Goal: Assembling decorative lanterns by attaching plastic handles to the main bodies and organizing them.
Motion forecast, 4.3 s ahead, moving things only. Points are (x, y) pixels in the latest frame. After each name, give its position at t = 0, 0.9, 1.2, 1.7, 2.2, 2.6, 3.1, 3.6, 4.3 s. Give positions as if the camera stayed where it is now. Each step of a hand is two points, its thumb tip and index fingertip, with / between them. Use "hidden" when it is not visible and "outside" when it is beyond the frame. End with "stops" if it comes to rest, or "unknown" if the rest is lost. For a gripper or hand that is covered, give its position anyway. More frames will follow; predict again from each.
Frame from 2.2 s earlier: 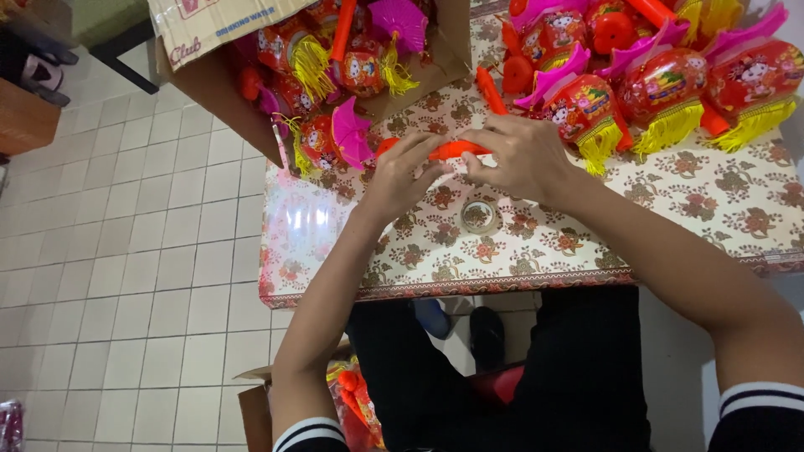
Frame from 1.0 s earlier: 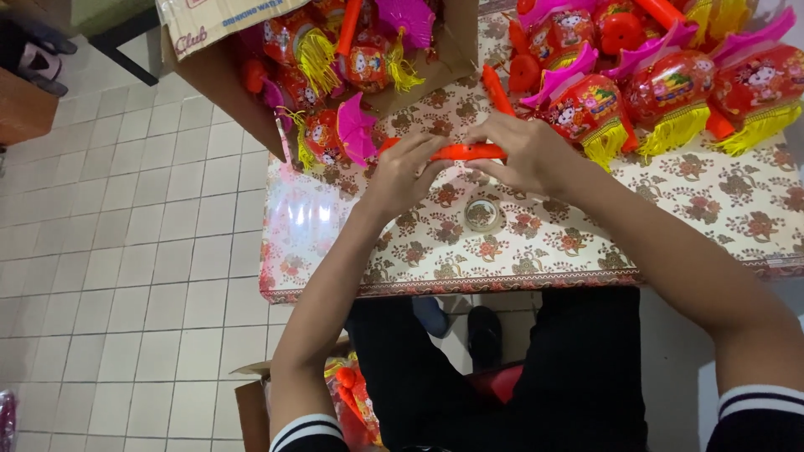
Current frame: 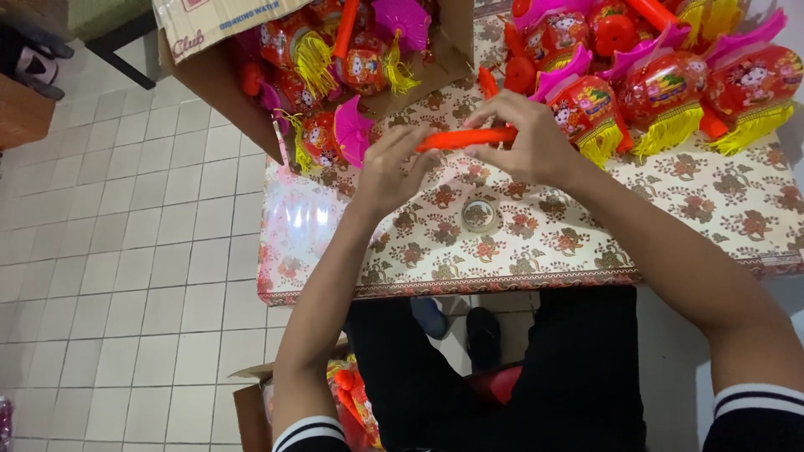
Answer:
red lantern with pink top and yellow tassel: (325, 138) (325, 138) (325, 138) (325, 138) (325, 138) (325, 138) (343, 128) (344, 121) (419, 142)
red plastic lantern handle: (466, 138) (460, 129) (460, 140) (461, 144) (462, 155) (456, 155) (476, 112) (472, 114) (498, 92)
left hand: (437, 151)/(438, 133) (428, 143)/(427, 125) (437, 150)/(438, 130) (439, 153)/(441, 134) (448, 161)/(448, 145) (448, 165)/(444, 147) (347, 125)/(349, 91) (378, 130)/(319, 75) (406, 129)/(373, 77)
right hand: (467, 150)/(470, 127) (467, 134)/(471, 120) (480, 118)/(496, 160) (484, 125)/(493, 167) (480, 149)/(487, 178) (468, 143)/(474, 174) (495, 106)/(479, 130) (481, 119)/(471, 111) (509, 91)/(485, 104)

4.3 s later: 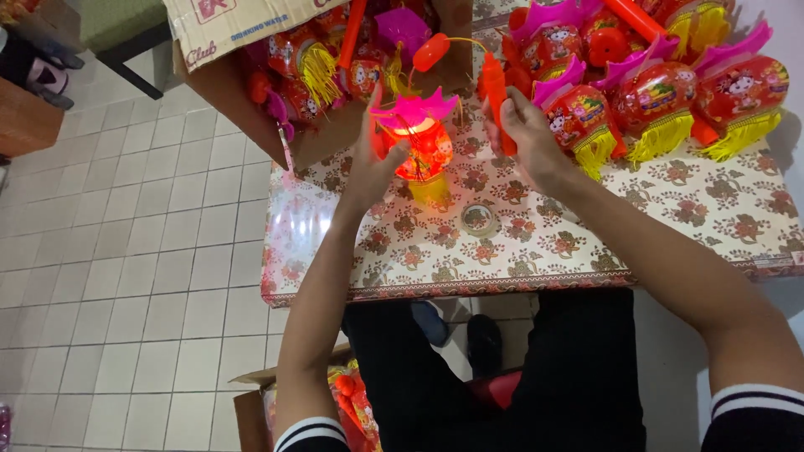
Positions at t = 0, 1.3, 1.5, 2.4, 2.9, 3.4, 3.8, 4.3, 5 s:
red lantern with pink top and yellow tassel: (421, 148) (337, 131) (337, 133) (331, 142) stops
red plastic lantern handle: (498, 100) (475, 125) (473, 133) (460, 157) (463, 156) (454, 160) (464, 159) stops
left hand: (409, 135)/(378, 85) (358, 129)/(321, 90) (344, 131)/(330, 95) (450, 168)/(445, 156) stops
right hand: (508, 99)/(485, 112) (475, 131)/(475, 118) (476, 145)/(474, 137) (459, 165)/(461, 146) (463, 159)/(466, 148) (460, 155)/(465, 154) (461, 173)/(462, 147) (462, 173)/(463, 154) (461, 176)/(467, 155)

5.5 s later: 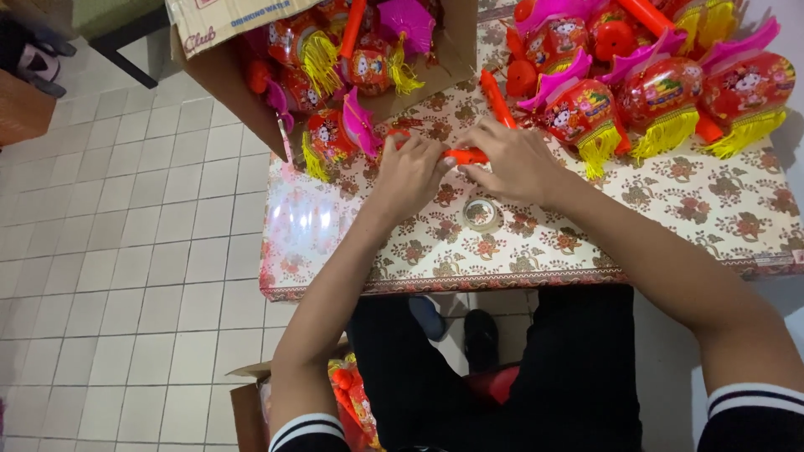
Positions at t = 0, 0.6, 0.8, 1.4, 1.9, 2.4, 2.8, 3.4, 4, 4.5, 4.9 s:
red plastic lantern handle: (466, 157) (466, 157) (468, 161) (467, 150) (475, 145) (460, 147) (456, 140) (452, 126) (451, 144) (424, 104) (415, 106)
blue and white battery: hidden hidden hidden (452, 152) (461, 142) (473, 139) (481, 135) (481, 213) stops
blue and white battery: hidden hidden hidden hidden hidden hidden hidden hidden hidden (488, 109) (487, 208)
left hand: (453, 163)/(446, 154) (455, 157)/(440, 164) (456, 160)/(441, 168) (433, 140)/(425, 161) (446, 158)/(446, 155) (460, 160)/(445, 152) (444, 162)/(442, 149) (443, 153)/(437, 145) (437, 150)/(440, 156) (403, 133)/(411, 130) (417, 129)/(403, 140)
right hand: (462, 169)/(460, 148) (467, 170)/(465, 150) (464, 182)/(461, 152) (461, 165)/(467, 145) (464, 149)/(460, 131) (463, 151)/(475, 132) (482, 133)/(493, 120) (470, 201)/(474, 199) (471, 139)/(457, 141) (505, 96)/(492, 104) (478, 204)/(485, 204)

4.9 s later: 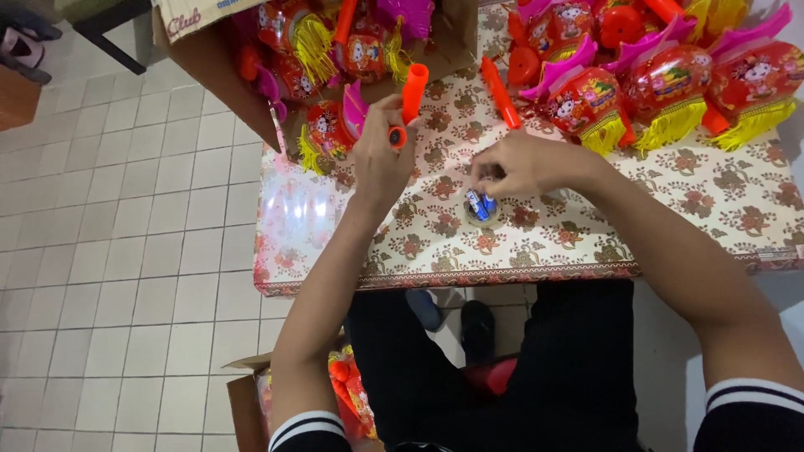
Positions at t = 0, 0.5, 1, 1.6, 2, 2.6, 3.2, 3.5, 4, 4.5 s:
red plastic lantern handle: (413, 94) (452, 111) (471, 123) (460, 136) (467, 139) (465, 140) (461, 134) (464, 135) (458, 142) (461, 145)
left hand: (416, 118)/(401, 130) (456, 137)/(441, 141) (462, 148)/(453, 137) (455, 152)/(448, 130) (459, 153)/(458, 130) (457, 150)/(454, 129) (454, 148)/(451, 122) (454, 150)/(444, 128) (458, 155)/(444, 131) (445, 152)/(439, 131)
right hand: (478, 196)/(486, 196) (454, 149)/(457, 116) (468, 134)/(466, 116) (471, 140)/(464, 120) (473, 150)/(476, 129) (476, 130)/(472, 123) (471, 132)/(485, 122) (465, 136)/(476, 118) (462, 141)/(475, 134) (458, 150)/(458, 138)

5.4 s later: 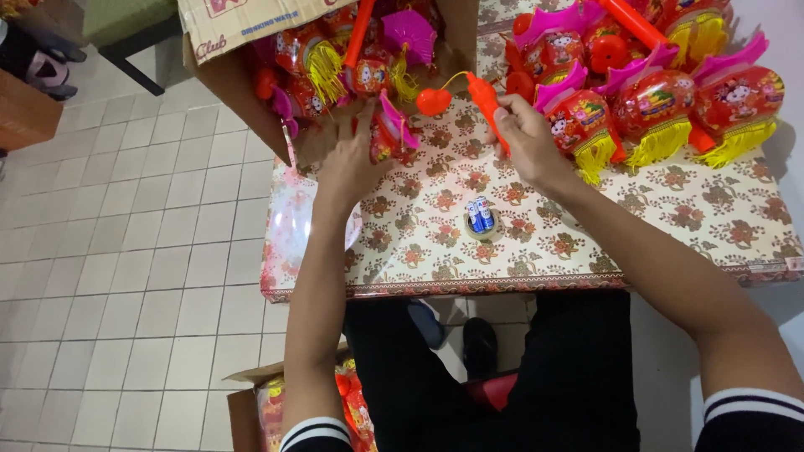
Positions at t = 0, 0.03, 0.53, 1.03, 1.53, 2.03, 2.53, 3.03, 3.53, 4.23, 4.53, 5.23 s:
red lantern with pink top and yellow tassel: (382, 134) (381, 135) (418, 122) (526, 66) (753, 50) outside outside outside (794, 91) stops
red plastic lantern handle: (490, 108) (489, 108) (489, 120) (636, 76) outside outside outside outside outside stops
red lantern with pink top and yellow tassel: (369, 74) (369, 74) (369, 74) (369, 74) (369, 74) (369, 74) (369, 74) (369, 74) (369, 74) (404, 56) (414, 57) (453, 76)
left hand: (399, 167)/(373, 104) (399, 165)/(372, 106) (396, 129)/(390, 102) (480, 76)/(450, 61) (673, 43)/(611, 36) (783, 85)/(685, 44) (778, 88)/(710, 54) (716, 81)/(676, 72) (443, 80)/(438, 88) (386, 96)/(375, 38) (378, 89)/(373, 29) (397, 125)/(371, 52)
right hand: (500, 111)/(485, 112) (498, 113)/(484, 111) (472, 134)/(484, 101) (551, 109)/(562, 80) (781, 67)/(758, 54) (767, 95)/outside outside (799, 85)/outside (753, 77)/(803, 45) (402, 88)/(410, 26) (402, 85)/(419, 28) (466, 45)/(462, 43)

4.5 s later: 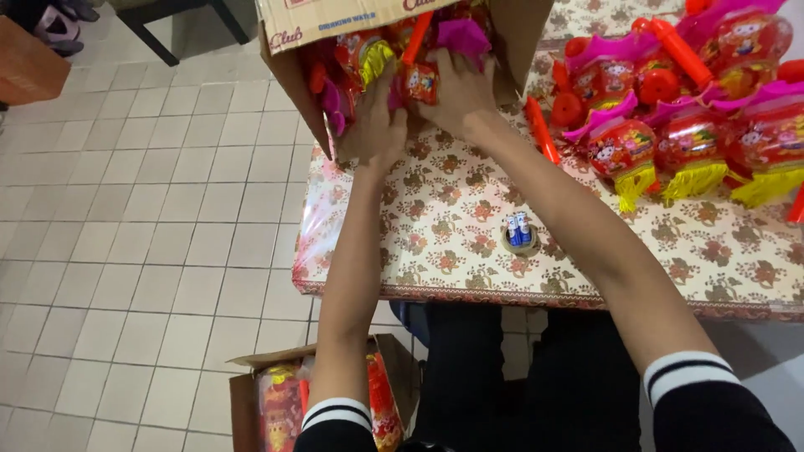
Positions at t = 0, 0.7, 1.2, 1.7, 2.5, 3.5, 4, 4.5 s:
red lantern with pink top and yellow tassel: (423, 83) (461, 100) (491, 113) (473, 140) (460, 129) stops
red plastic lantern handle: hidden (413, 149) (422, 152) (381, 184) (432, 164) (471, 162) (475, 168) (478, 168)
left hand: (393, 109)/(391, 59) (414, 140)/(390, 78) (435, 156)/(441, 131) (410, 141)/(399, 135) (430, 139)/(441, 128) (459, 166)/(459, 150) (462, 167)/(457, 168) (470, 165)/(462, 164)
right hand: (415, 106)/(430, 59) (476, 75)/(469, 72) (525, 84)/(498, 89) (465, 159)/(492, 116) (474, 144)/(469, 126) (479, 165)/(478, 158) (476, 173)/(476, 154) (474, 177)/(476, 158)

